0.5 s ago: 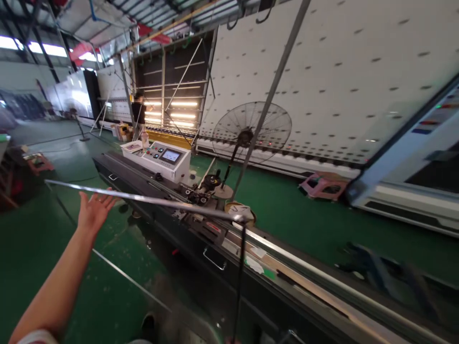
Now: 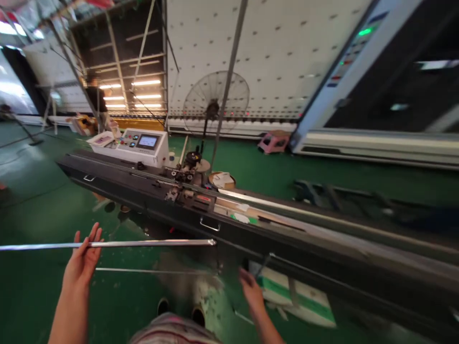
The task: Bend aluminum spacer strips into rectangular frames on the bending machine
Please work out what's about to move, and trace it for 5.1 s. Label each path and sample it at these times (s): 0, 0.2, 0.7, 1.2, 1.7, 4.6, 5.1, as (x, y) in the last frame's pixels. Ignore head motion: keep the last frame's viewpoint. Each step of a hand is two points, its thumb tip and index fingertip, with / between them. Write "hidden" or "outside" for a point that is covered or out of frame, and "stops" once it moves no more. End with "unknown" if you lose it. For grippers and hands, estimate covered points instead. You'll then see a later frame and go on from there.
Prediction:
rectangular aluminum spacer frame: (108, 245) (112, 235) (131, 227) (144, 227) (160, 217) hidden hidden
left hand: (90, 239)/(82, 228) (98, 234)/(84, 219) (103, 226)/(87, 211) (111, 219)/(111, 208) (108, 207)/(109, 196) unknown
right hand: (235, 262)/(230, 260) (236, 250)/(225, 233) (226, 235)/(219, 225) (248, 229)/(234, 230) (299, 242)/(269, 228) unknown

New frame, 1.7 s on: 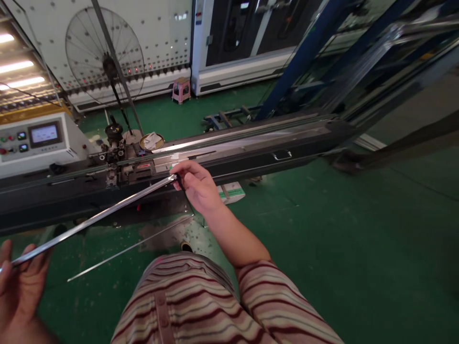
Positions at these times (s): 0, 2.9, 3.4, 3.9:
rectangular aluminum spacer frame: (82, 226) hidden hidden outside

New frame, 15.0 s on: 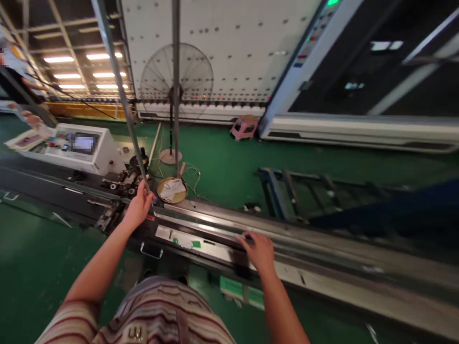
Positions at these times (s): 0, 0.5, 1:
rectangular aluminum spacer frame: (149, 194) (183, 196) (168, 194)
left hand: (153, 196)/(146, 177) (191, 198)/(187, 182) (174, 195)/(171, 181)
right hand: (241, 236)/(243, 236) (297, 251)/(318, 253) (293, 250)/(299, 256)

